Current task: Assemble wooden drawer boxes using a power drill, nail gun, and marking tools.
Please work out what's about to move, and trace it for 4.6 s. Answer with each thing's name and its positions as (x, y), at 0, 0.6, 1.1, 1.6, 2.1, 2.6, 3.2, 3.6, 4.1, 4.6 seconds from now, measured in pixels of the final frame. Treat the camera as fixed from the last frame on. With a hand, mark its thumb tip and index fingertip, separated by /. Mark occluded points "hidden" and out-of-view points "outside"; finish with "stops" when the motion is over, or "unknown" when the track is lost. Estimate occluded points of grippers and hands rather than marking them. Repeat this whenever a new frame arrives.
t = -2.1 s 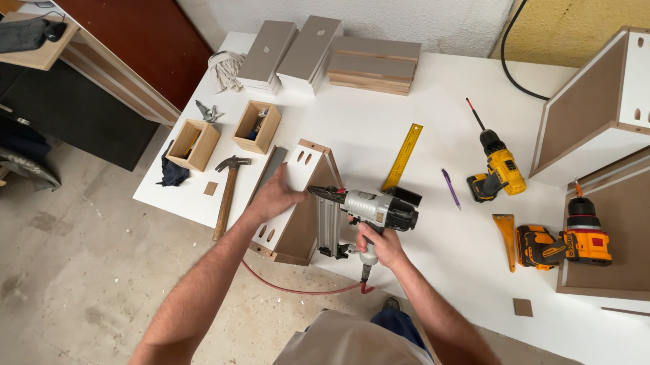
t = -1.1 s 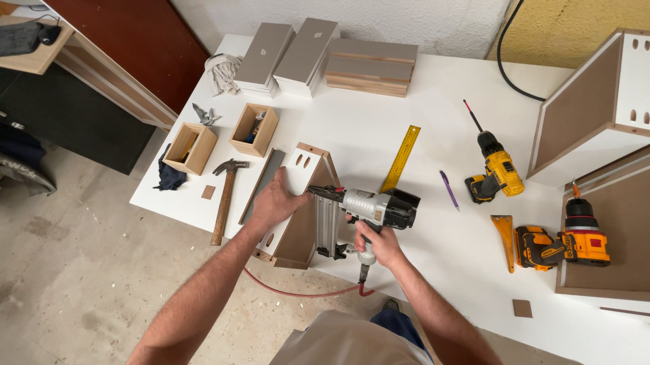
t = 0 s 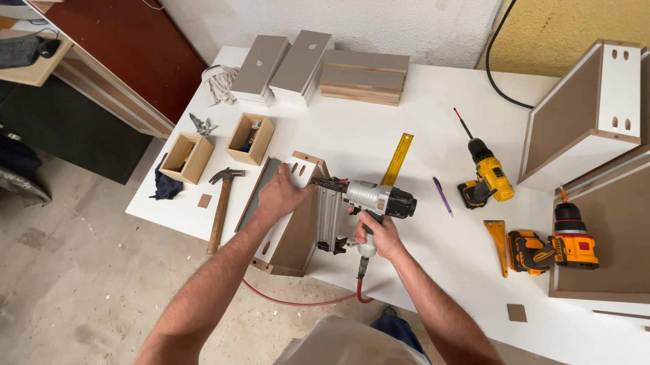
white wooden drawer box: (292, 216) (293, 217) (292, 216) (298, 206) (297, 217) (300, 191) (314, 207) (331, 213) stops
silver pneumatic nail gun: (364, 207) (374, 214) (431, 270) (431, 263) stops
left hand: (315, 188)/(287, 175) (314, 189)/(286, 173) (245, 255)/(257, 236) (285, 272)/(290, 256) (294, 201)/(299, 197) (291, 183)/(292, 181) (322, 217)/(330, 226) (286, 242)/(285, 256) (257, 198)/(250, 196) (260, 193)/(265, 188)
right hand: (358, 210)/(360, 238) (373, 223)/(373, 249) (425, 297)/(433, 277) (423, 286)/(434, 267) (422, 289)/(433, 270) (371, 265)/(387, 241) (335, 195)/(329, 207) (340, 188)/(331, 189) (335, 187)/(336, 197) (427, 225)/(429, 224)

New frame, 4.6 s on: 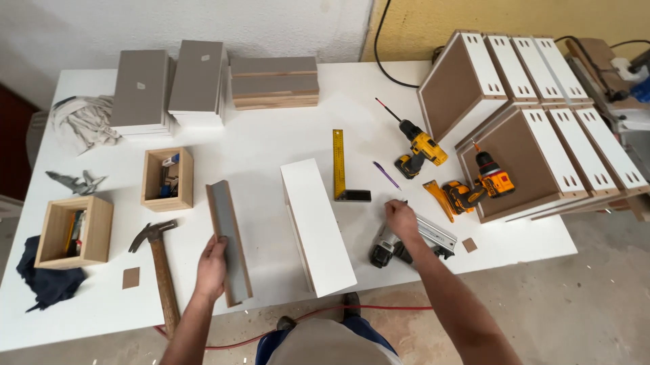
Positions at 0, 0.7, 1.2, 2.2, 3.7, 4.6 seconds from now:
grey L-shaped marking guide: (230, 243) (307, 232) (317, 228) stops
purple pen: (387, 175) (378, 167) (363, 229) (347, 181) (330, 172) (374, 254)
left hand: (223, 237)/(221, 230) (297, 225)/(285, 217) (301, 218)/(289, 208) (316, 226)/(291, 208) (312, 232)/(287, 210) (308, 227)/(287, 209)
right hand: (386, 205)/(386, 204) (381, 182)/(384, 182) (338, 231)/(338, 210) (324, 171)/(319, 170) (312, 178)/(309, 177) (355, 264)/(352, 267)

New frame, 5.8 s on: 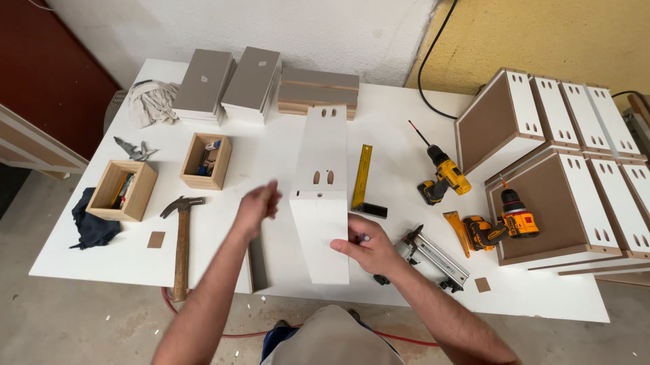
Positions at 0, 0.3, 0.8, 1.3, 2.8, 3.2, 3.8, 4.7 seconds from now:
white wooden drawer box: (322, 195) (328, 173) (340, 192) (324, 218) (318, 219) stops
grey L-shaped marking guide: (256, 259) (256, 259) (256, 259) (256, 259) (307, 215) stops
purple pen: (363, 239) (360, 273) (419, 176) (354, 216) (342, 212) (341, 212) (340, 211) (339, 161)
left hand: (273, 186)/(276, 199) (317, 143)/(312, 147) (329, 249)/(320, 234) (304, 288)/(296, 269) (299, 208)/(292, 194) stops
right hand: (335, 244)/(338, 238) (333, 260)/(335, 252) (389, 170)/(375, 171) (329, 218)/(327, 215) (329, 214)/(326, 220) (327, 214)/(326, 220) (326, 215)/(324, 219) (324, 157)/(320, 159)

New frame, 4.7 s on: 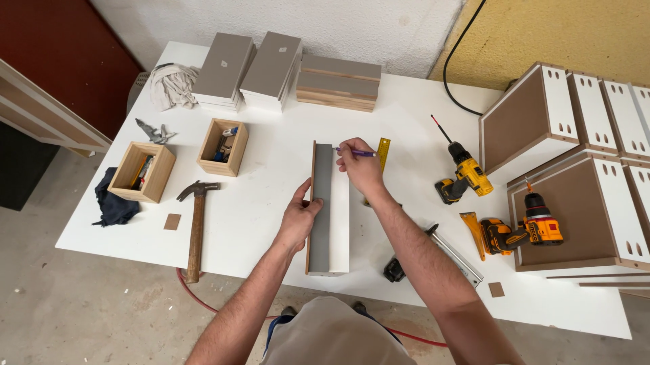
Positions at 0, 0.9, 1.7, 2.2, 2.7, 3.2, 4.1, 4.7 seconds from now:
white wooden drawer box: (333, 211) (334, 209) (330, 213) (330, 213) (313, 209) outside outside hidden
grey L-shaped marking guide: (320, 209) (320, 206) (254, 210) (248, 226) (250, 222) (259, 251) hidden hidden
purple pen: (359, 153) (361, 253) (365, 234) (372, 235) (372, 235) (372, 235) hidden hidden
left hand: (317, 201)/(310, 183) (317, 201)/(309, 184) (250, 201)/(245, 190) (242, 221)/(235, 209) (257, 261)/(250, 252) outside outside unknown
right hand: (343, 148)/(340, 149) (340, 249)/(336, 249) (361, 237)/(366, 242) (340, 288)/(342, 264) (313, 271)/(311, 254) outside outside unknown

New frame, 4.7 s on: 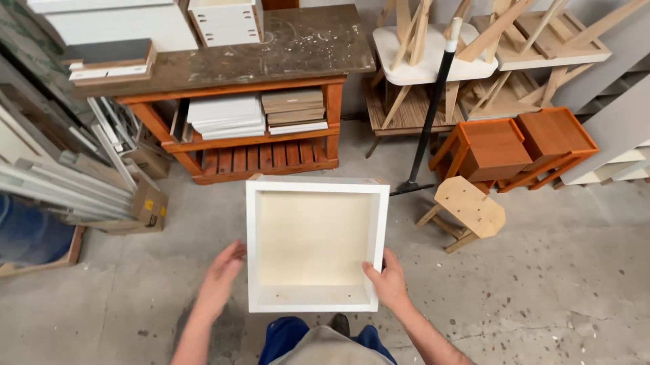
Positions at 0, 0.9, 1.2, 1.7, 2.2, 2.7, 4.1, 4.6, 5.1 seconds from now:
white wooden drawer box: (316, 244) (276, 152) (276, 138) (286, 107) (290, 56) (253, 20) outside stops
left hand: (238, 257)/(241, 245) (235, 137)/(239, 144) (221, 134)/(221, 121) (224, 108)/(217, 85) (240, 51)/(230, 40) (212, 9)/(218, 22) (199, 18)/(197, 20) stops
right hand: (367, 262)/(369, 254) (323, 179)/(327, 176) (319, 179)/(332, 170) (319, 151)/(332, 140) (321, 99)/(329, 92) (293, 41)/(299, 51) outside outside outside

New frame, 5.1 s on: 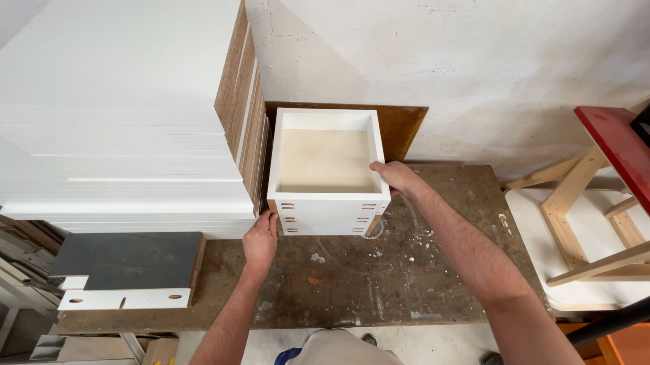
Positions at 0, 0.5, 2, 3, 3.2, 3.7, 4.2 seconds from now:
white wooden drawer box: (328, 163) (328, 163) (328, 163) (327, 165) (332, 171) (469, 244) (473, 283)
left hand: (277, 215)/(270, 211) (279, 241)/(274, 231) (336, 340)/(332, 329) (284, 307)/(284, 311) (295, 280)/(296, 272) (450, 330)/(453, 303) (471, 348)/(467, 339)
right hand: (367, 165)/(377, 176) (421, 187)/(406, 196) outside (372, 175)/(375, 176) (383, 179)/(386, 180) (528, 285)/(529, 283) (528, 309)/(526, 301)

